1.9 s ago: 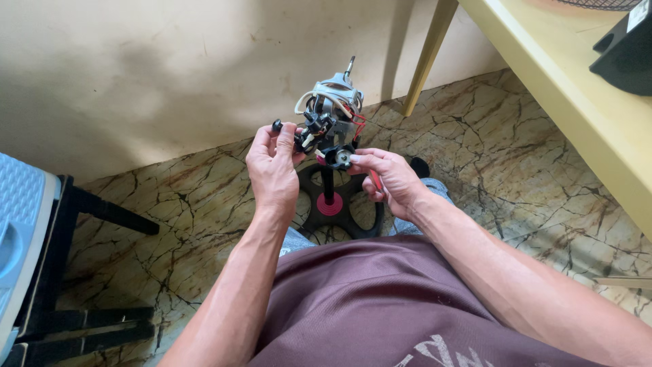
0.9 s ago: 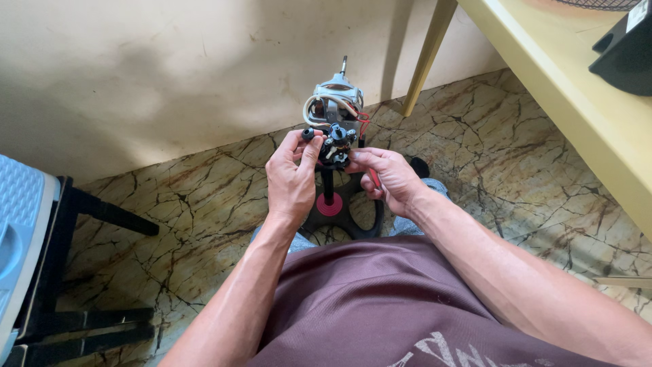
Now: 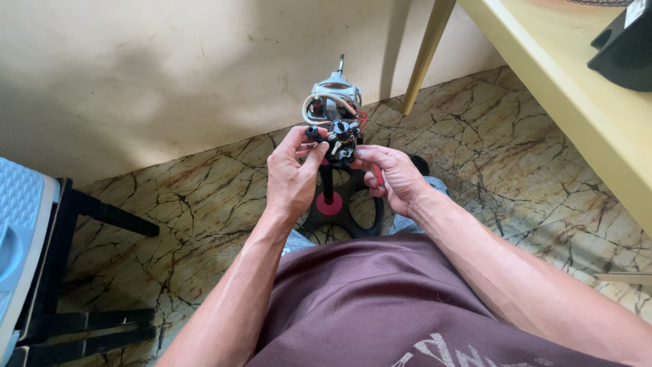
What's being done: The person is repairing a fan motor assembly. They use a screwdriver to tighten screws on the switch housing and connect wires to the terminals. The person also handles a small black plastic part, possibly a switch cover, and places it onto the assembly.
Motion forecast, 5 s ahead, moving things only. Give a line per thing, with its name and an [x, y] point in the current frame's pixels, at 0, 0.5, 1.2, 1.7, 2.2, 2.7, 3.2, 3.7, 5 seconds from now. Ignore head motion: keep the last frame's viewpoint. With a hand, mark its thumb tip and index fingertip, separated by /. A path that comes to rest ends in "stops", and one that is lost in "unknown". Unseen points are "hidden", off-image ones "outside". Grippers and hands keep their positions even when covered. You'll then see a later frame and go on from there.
red-handled screwdriver: [379, 176] [379, 174] [377, 173] [377, 174] [378, 172] [380, 174] [368, 187] [365, 173] [375, 175]
left hand: [326, 144]/[325, 134] [329, 154]/[316, 129] [337, 156]/[329, 135] [338, 144]/[331, 127] [334, 140]/[329, 127] [333, 147]/[324, 139] [332, 149]/[325, 139] [331, 143]/[324, 126] [341, 151]/[340, 142]
right hand: [362, 150]/[356, 152] [364, 146]/[361, 152] [364, 146]/[360, 153] [364, 147]/[360, 152] [364, 144]/[361, 150] [366, 146]/[363, 156] [367, 151]/[347, 164] [360, 140]/[343, 148] [373, 131]/[354, 147]

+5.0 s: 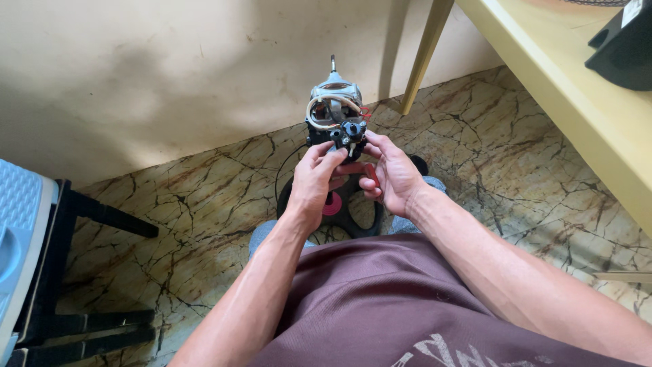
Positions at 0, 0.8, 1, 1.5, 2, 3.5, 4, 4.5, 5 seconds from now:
black plastic gearbox housing: [349, 137] [338, 145] [338, 146] [339, 146] [337, 149] [334, 164] stops
silver fan motor with wires: [334, 102] [336, 102] [336, 103] [334, 105] [336, 106] [334, 118] stops
red-handled screwdriver: [373, 175] [375, 170] [375, 171] [378, 172] [387, 176] [573, 176] [647, 186] outside outside
left hand: [340, 151]/[338, 143] [335, 157]/[329, 145] [337, 160]/[330, 146] [335, 160]/[326, 149] [341, 171]/[321, 163] [488, 132]/[490, 134] [558, 124]/[558, 119] [570, 119]/[569, 116] [566, 123]/[564, 120]
right hand: [371, 132]/[352, 147] [362, 136]/[356, 151] [362, 138]/[356, 153] [372, 136]/[357, 149] [375, 146]/[364, 156] [558, 135]/[556, 141] [642, 137]/[641, 139] outside outside

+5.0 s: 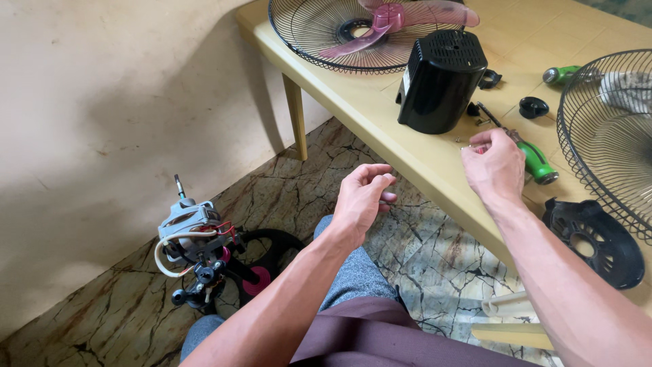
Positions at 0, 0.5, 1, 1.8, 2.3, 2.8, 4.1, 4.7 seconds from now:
black plastic gearbox housing: [200, 284] [200, 284] [200, 284] [200, 284] [200, 284] [200, 284] [211, 265] [216, 260]
red-handled screwdriver: [481, 153] [475, 154] [472, 156] [372, 201] [305, 232] [271, 257] [277, 263] [297, 279]
small silver screw: [466, 148] [458, 148] [453, 151] hidden hidden [244, 270] [237, 270] [246, 256]
left hand: [388, 175]/[390, 168] [380, 180]/[383, 173] [347, 185]/[350, 179] [294, 212]/[301, 204] [265, 263]/[273, 256] [222, 283]/[235, 273] [202, 274]/[215, 262] [211, 265]/[223, 256]
right hand: [468, 149]/[475, 142] [458, 153]/[467, 149] [456, 152]/[466, 152] [393, 174]/[394, 165] [282, 239]/[284, 232] [250, 271]/[252, 264] [247, 270]/[246, 263] [254, 257]/[254, 250]

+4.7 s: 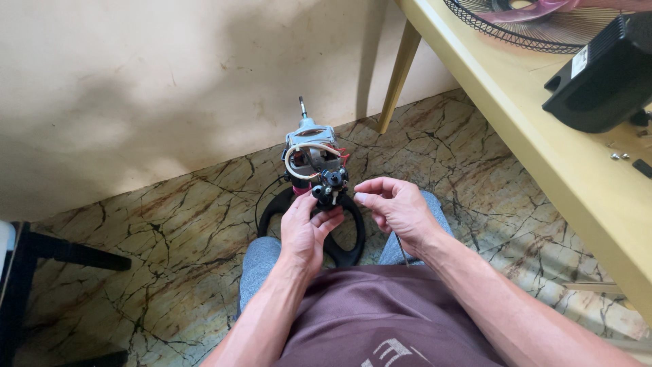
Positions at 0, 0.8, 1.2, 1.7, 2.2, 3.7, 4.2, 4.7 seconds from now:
black plastic gearbox housing: [330, 187] [304, 194] [303, 193] [335, 186] [336, 184] [329, 186] stops
red-handled screwdriver: [395, 232] [389, 240] [389, 244] [392, 239] [392, 228] [381, 198] [378, 181] [367, 163]
small silver screw: [354, 194] [344, 203] [341, 208] [348, 196] [349, 188] [339, 191] stops
left hand: [312, 193]/[322, 189] [280, 200]/[289, 202] [279, 198]/[287, 202] [319, 198]/[320, 193] [325, 197]/[323, 192] [313, 198]/[315, 193] [308, 199]/[311, 194] [306, 199]/[309, 194]
right hand: [359, 198]/[358, 192] [349, 206]/[346, 201] [345, 210]/[343, 206] [359, 199]/[354, 192] [356, 189]/[354, 185] [376, 185]/[368, 176] [374, 166]/[368, 156] [369, 160]/[370, 137]

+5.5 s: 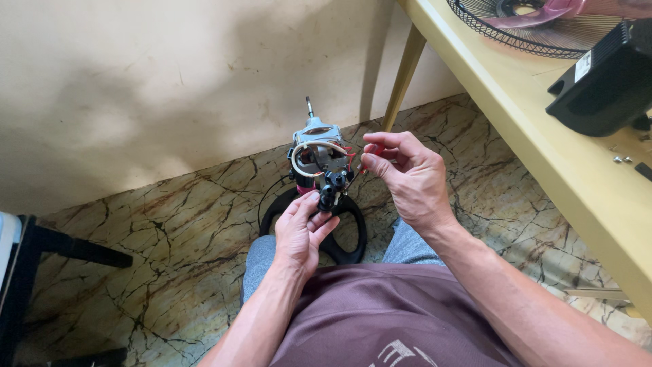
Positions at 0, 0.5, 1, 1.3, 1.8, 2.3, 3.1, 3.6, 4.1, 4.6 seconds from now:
right hand: [365, 158]/[368, 139] [365, 159]/[368, 140] [366, 159]/[368, 140] [368, 159]/[365, 138] [367, 158]/[366, 136] [363, 158]/[365, 139] [355, 162]/[349, 139] [351, 166]/[348, 146] [349, 175]/[357, 163] [353, 175]/[340, 142]

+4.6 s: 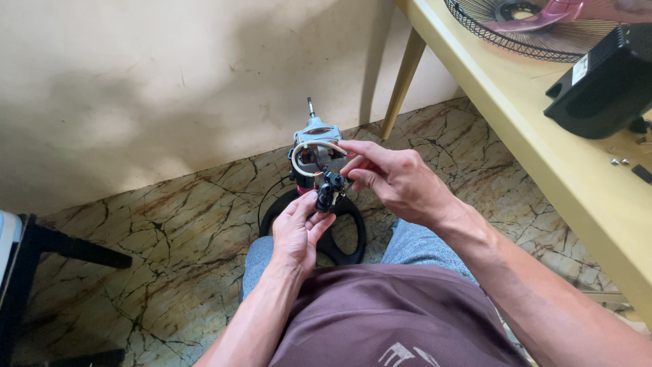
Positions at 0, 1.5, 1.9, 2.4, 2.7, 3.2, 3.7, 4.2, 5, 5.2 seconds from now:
right hand: [352, 175]/[339, 142] [359, 170]/[342, 137] [357, 171]/[340, 134] [348, 179]/[339, 156] [354, 181]/[334, 152] [354, 177]/[347, 161] [351, 171]/[365, 168] [349, 173]/[378, 173] [353, 175]/[354, 163] [362, 179]/[367, 175]

